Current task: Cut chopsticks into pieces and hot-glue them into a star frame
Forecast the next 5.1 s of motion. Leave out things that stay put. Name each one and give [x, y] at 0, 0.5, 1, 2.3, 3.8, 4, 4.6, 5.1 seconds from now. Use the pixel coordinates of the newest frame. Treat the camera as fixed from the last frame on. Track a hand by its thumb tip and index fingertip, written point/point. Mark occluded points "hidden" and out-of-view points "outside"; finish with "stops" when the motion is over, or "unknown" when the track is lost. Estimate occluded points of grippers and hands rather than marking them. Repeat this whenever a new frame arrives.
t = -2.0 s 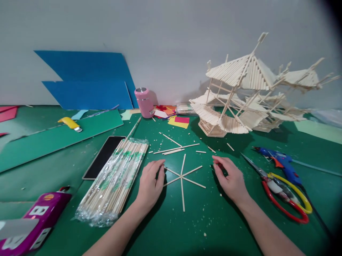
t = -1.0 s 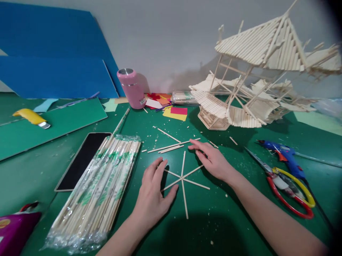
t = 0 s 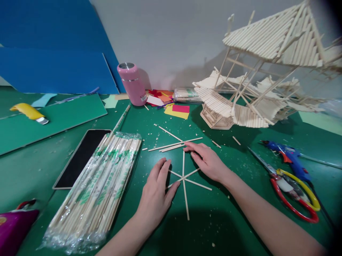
left hand: [175, 180]/[172, 162] [176, 180]/[172, 161] [176, 181]/[172, 162] [181, 186]/[185, 174] [174, 182]/[185, 173] stops
right hand: [194, 154]/[183, 143] [193, 154]/[181, 145] [193, 154]/[180, 146] [193, 156]/[183, 144] [196, 216]/[186, 202] stops

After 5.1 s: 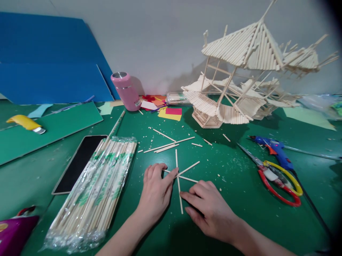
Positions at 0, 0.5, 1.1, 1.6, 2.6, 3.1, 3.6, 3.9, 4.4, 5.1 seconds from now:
left hand: [168, 181]/[178, 170] [147, 172]/[151, 164] [169, 183]/[173, 181] [168, 182]/[172, 183] [167, 183]/[172, 183] [140, 170]/[145, 164] [148, 171]/[150, 164] [150, 170]/[152, 164] [151, 173]/[154, 167] [154, 176]/[158, 171]
right hand: [188, 210]/[178, 196] [195, 199]/[185, 192] [197, 191]/[188, 187] [196, 187]/[189, 183] [195, 191]/[187, 179] [207, 175]/[203, 163] outside/[185, 233] outside/[192, 230] outside/[151, 245] [215, 248]/[212, 202]

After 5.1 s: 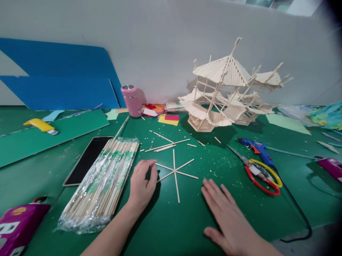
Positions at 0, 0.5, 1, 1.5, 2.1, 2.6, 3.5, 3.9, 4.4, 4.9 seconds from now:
six-spoke chopstick star frame: [175, 171] [175, 171] [175, 171] [174, 171] [175, 171] [175, 171] [180, 177] [183, 186] [181, 182] [182, 182]
left hand: [155, 167]/[158, 163] [154, 168]/[157, 163] [163, 172]/[165, 170] [168, 174]/[170, 176] [171, 172]/[173, 175] [170, 172]/[173, 176] [159, 166]/[161, 165] [158, 165]/[158, 168] [172, 179]/[177, 175] [180, 187]/[185, 182]
right hand: [206, 230]/[203, 190] [233, 197]/[229, 181] [193, 172]/[185, 160] [182, 169]/[172, 159] [177, 167]/[168, 160] [178, 168]/[169, 160] [183, 173]/[175, 165] [186, 182]/[176, 174] [202, 164]/[195, 154] [203, 164]/[198, 157]

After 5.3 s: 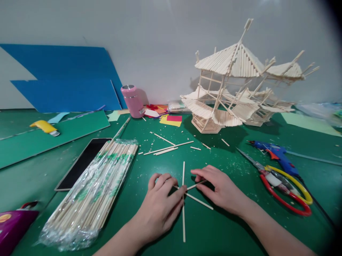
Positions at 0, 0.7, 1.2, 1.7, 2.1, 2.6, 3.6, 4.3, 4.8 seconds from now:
six-spoke chopstick star frame: [184, 191] [186, 175] [175, 182] [173, 182] [171, 183] [173, 182] [170, 182] [178, 191] [176, 188]
left hand: [180, 199]/[188, 191] [154, 174]/[151, 163] [177, 185]/[180, 185] [178, 183]/[179, 189] [178, 184]/[176, 200] [177, 183]/[179, 189] [172, 181]/[173, 188] [182, 191]/[181, 197] [178, 189]/[178, 197]
right hand: [200, 185]/[190, 174] [201, 177]/[192, 169] [193, 185]/[184, 177] [190, 184]/[183, 176] [170, 187]/[172, 190] [175, 182]/[175, 185] [190, 172]/[186, 174] [180, 191]/[182, 194] [186, 180]/[189, 186]

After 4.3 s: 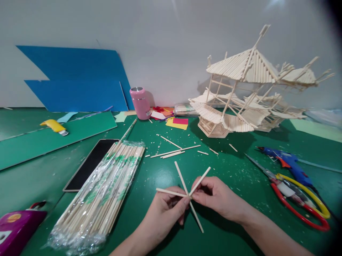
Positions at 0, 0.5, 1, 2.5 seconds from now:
six-spoke chopstick star frame: [189, 197] [186, 194] [180, 185] [253, 154]
left hand: [194, 198]/[192, 204] [190, 195]/[189, 204] [180, 184]/[182, 194] [258, 224]/[237, 183]
right hand: [191, 198]/[193, 201] [197, 186]/[199, 193] [240, 150]/[245, 161] [262, 168]/[256, 162]

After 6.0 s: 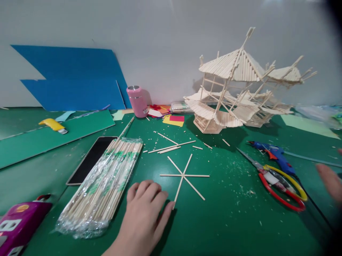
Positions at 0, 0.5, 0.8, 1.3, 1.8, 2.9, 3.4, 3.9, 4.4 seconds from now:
left hand: [170, 203]/[169, 202] [174, 192]/[173, 200] [174, 193]/[172, 203] [163, 182]/[166, 181] [180, 197]/[174, 176] [161, 175]/[162, 170] [158, 171]/[155, 172] [153, 172]/[151, 170] [156, 171]/[156, 167]

